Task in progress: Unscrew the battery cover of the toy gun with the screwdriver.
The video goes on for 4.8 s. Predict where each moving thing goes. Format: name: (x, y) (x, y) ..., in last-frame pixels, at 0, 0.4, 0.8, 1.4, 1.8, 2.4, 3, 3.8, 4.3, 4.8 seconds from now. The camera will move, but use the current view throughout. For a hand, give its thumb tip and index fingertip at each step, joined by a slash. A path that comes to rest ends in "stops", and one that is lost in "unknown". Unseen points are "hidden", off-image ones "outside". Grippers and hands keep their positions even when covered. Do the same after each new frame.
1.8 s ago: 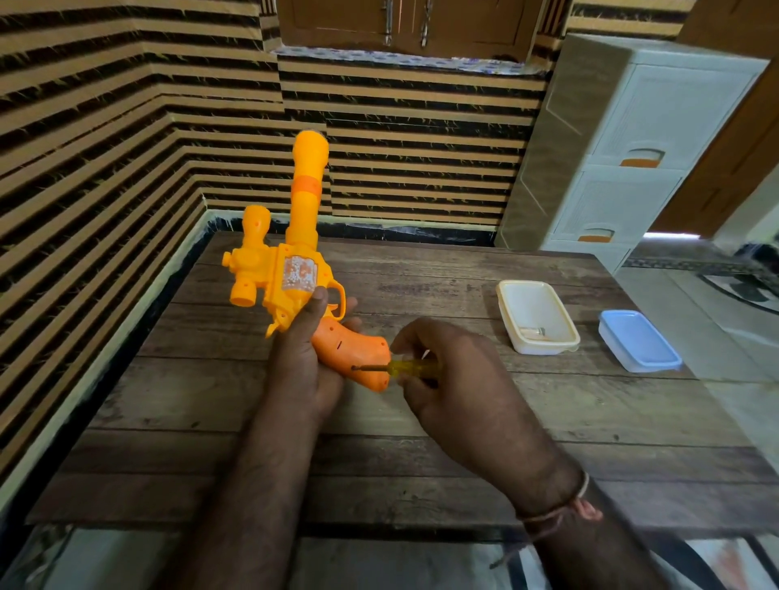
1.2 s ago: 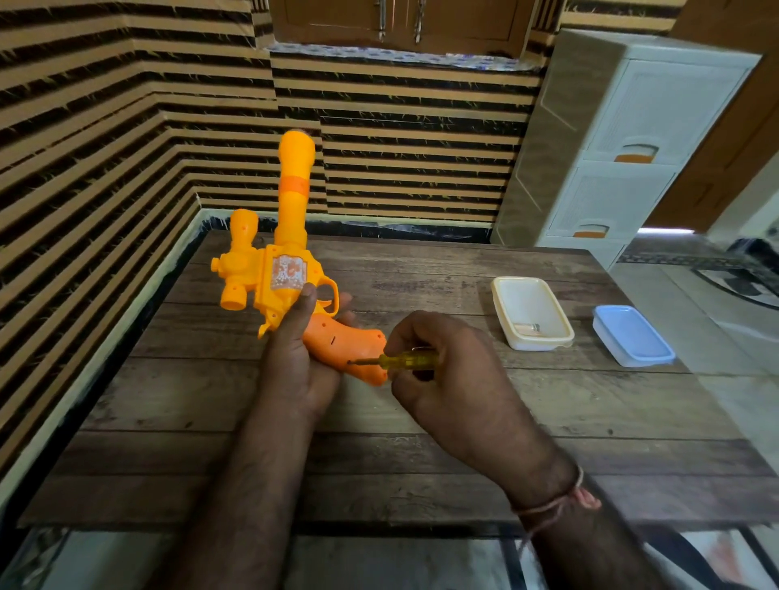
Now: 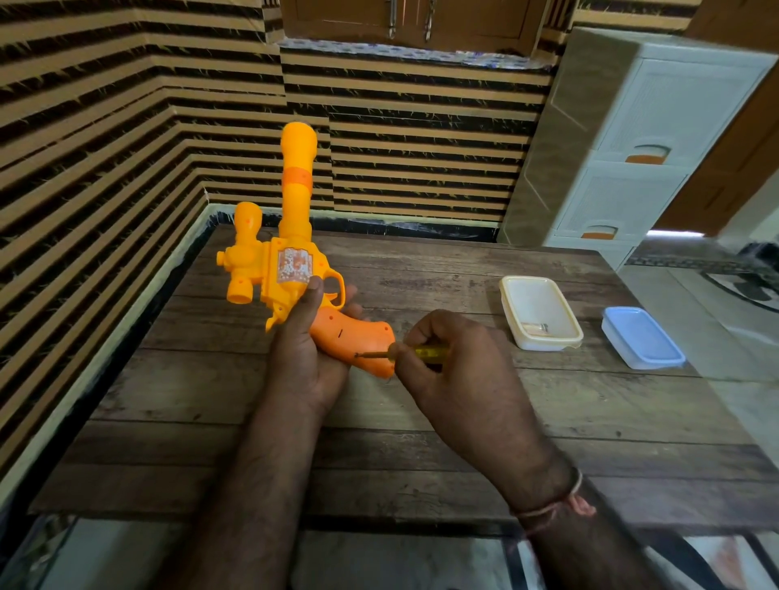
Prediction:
orange and yellow toy gun: (293, 265) (296, 267) (296, 268) (306, 269) (305, 267) (280, 265) (269, 263) stops
yellow screwdriver: (414, 353) (409, 358) (406, 358) (406, 355) (392, 356) (359, 341) (356, 326) (359, 327) (357, 321) (352, 332)
orange battery cover: (360, 341) (360, 343) (361, 345) (362, 345) (364, 346) (347, 337) (339, 334) stops
left hand: (325, 281)/(322, 274) (325, 285)/(325, 276) (327, 284)/(326, 277) (338, 285)/(338, 282) (337, 284)/(334, 280) (309, 283)/(310, 278) (301, 280)/(301, 273) stops
right hand: (392, 344)/(407, 350) (398, 362)/(388, 353) (405, 365)/(392, 341) (372, 359)/(382, 341) (386, 324)/(393, 349) (363, 319)/(361, 316) (351, 324)/(351, 313) (355, 331)/(344, 305) (336, 330)/(351, 316) (345, 301)/(346, 309)

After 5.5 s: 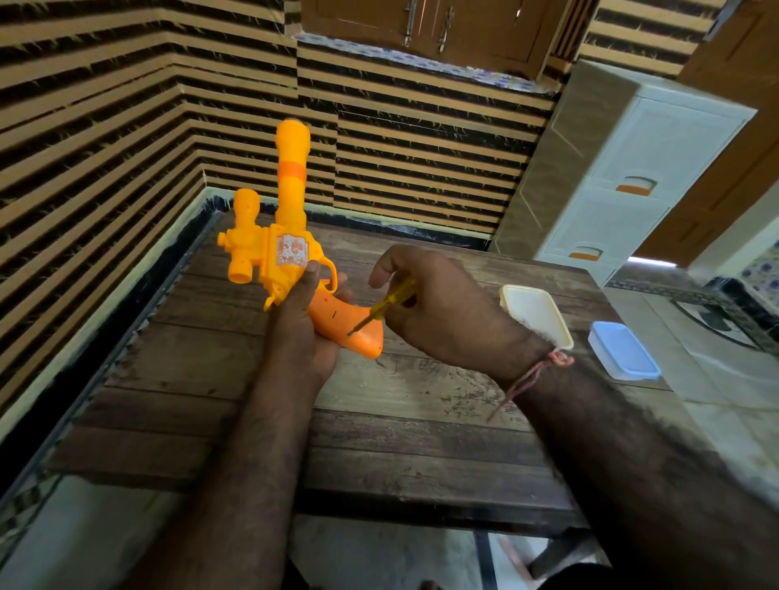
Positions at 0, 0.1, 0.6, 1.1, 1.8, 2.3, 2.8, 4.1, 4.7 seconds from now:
yellow screwdriver: (385, 305) (385, 308) (378, 323) (385, 325) (384, 313) (383, 313) (389, 311) (380, 317) (377, 320)
right hand: (379, 304)/(370, 281) (372, 303)/(370, 286) (378, 294)/(382, 301) (390, 288)/(389, 291) (388, 294)/(383, 269) (386, 305)/(378, 288) (381, 314)/(383, 297) (377, 287)/(383, 294) (381, 291)/(381, 285)

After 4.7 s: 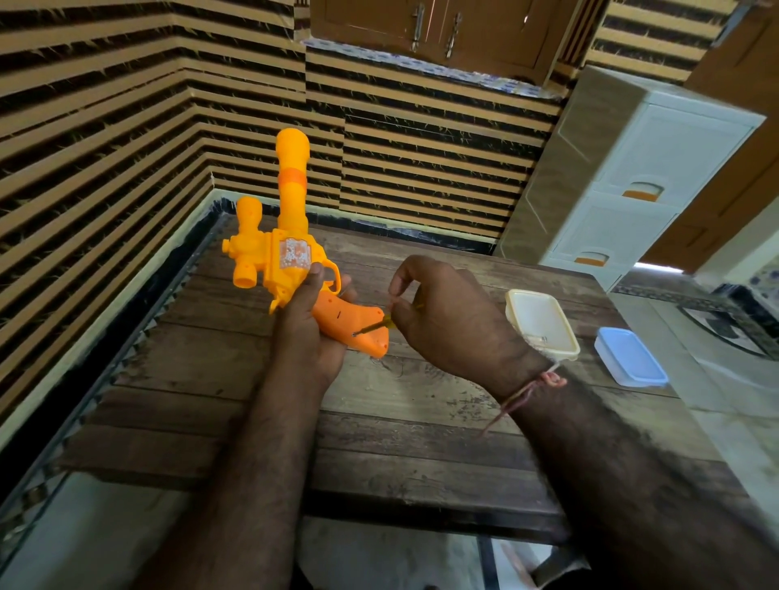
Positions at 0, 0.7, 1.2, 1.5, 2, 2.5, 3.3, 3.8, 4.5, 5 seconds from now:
yellow screwdriver: (385, 322) (391, 308) (383, 319) (388, 303) (391, 311) (389, 307) (389, 310) (394, 305) (389, 310) (389, 311)
right hand: (389, 294)/(390, 288) (387, 312)/(380, 284) (387, 292)/(384, 293) (389, 310)/(369, 286) (381, 315)/(382, 299) (384, 310)/(376, 285) (377, 306)/(376, 283) (371, 300)/(376, 282) (390, 313)/(365, 272) (389, 316)/(369, 278)

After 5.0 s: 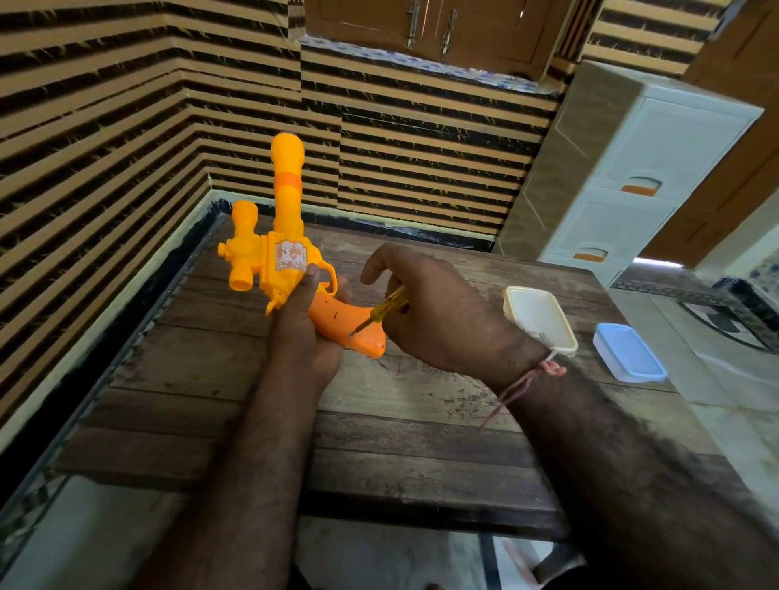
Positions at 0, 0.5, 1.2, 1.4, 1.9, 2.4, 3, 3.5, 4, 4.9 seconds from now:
right hand: (383, 314)/(362, 276) (390, 315)/(367, 282) (376, 292)/(374, 281) (381, 307)/(383, 289) (391, 310)/(393, 310) (385, 311)/(387, 310) (379, 292)/(373, 265) (371, 281)/(364, 267) (372, 289)/(365, 275) (364, 281)/(369, 276)

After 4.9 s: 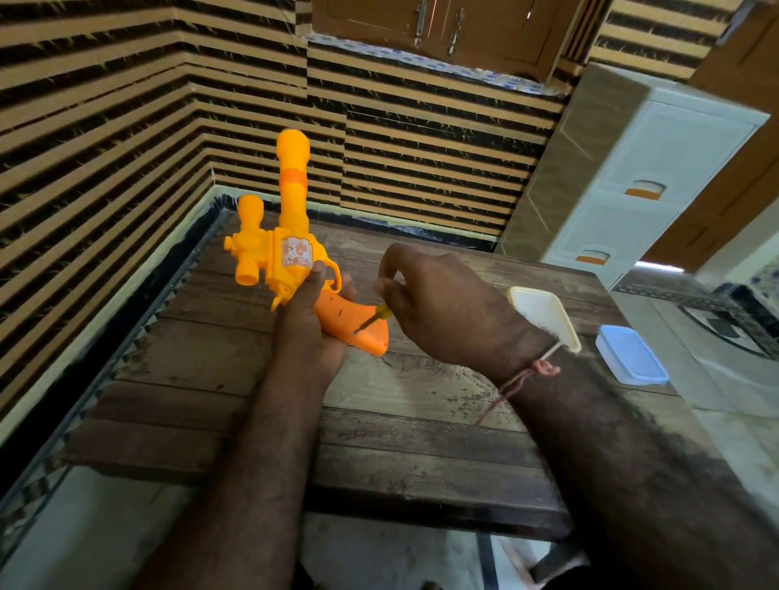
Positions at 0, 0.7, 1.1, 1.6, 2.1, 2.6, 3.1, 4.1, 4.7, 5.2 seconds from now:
orange and yellow toy gun: (297, 252) (293, 252) (295, 252) (294, 252) (292, 253) (302, 251) (431, 270) (411, 285) stops
yellow screwdriver: (381, 311) (390, 307) (388, 303) (390, 298) (397, 305) (449, 342) (468, 359) stops
left hand: (329, 269)/(321, 265) (329, 266)/(319, 263) (327, 269)/(318, 266) (328, 269)/(319, 265) (324, 265)/(316, 262) (330, 263)/(328, 260) (462, 315)/(409, 260) (455, 335)/(390, 278) stops
right hand: (372, 278)/(377, 273) (391, 313)/(374, 277) (386, 307)/(371, 266) (398, 301)/(376, 268) (395, 306)/(391, 290) (450, 348)/(461, 352) (452, 327)/(391, 316) (373, 396)/(362, 396) (368, 399)/(365, 400) (366, 393)/(362, 401)

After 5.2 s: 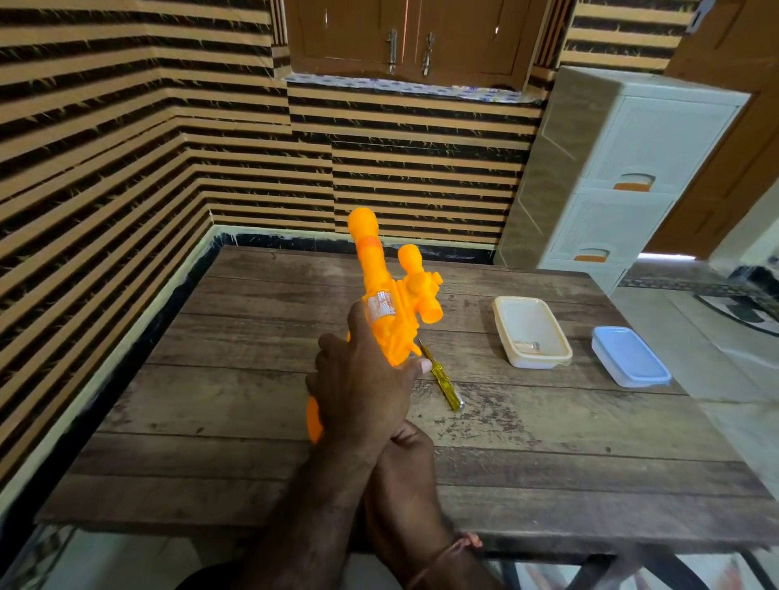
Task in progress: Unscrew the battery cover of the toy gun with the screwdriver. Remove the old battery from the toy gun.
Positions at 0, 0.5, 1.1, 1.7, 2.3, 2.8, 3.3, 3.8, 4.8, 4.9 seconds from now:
orange and yellow toy gun: (386, 308) (387, 304) (376, 300) (363, 284) (275, 305) (269, 299) (279, 298) (285, 300) (193, 300) (190, 298)
orange battery cover: hidden hidden hidden hidden (342, 358) (338, 351) (351, 357) (346, 355) (360, 346) (359, 346)
left hand: (432, 357)/(363, 300) (436, 353)/(366, 301) (428, 343)/(359, 296) (408, 318)/(368, 299) (301, 318)/(304, 307) (294, 312)/(296, 303) (312, 321)/(309, 301) (328, 317)/(329, 305) (232, 311)/(230, 296) (230, 310)/(226, 296)
right hand: (342, 425)/(339, 434) (355, 415)/(350, 423) (363, 408)/(354, 428) (376, 407)/(366, 396) (487, 384)/(472, 370) (502, 396)/(523, 374) (401, 392)/(416, 332) (363, 392)/(360, 343) (380, 349)/(379, 351) (378, 348)/(379, 349)

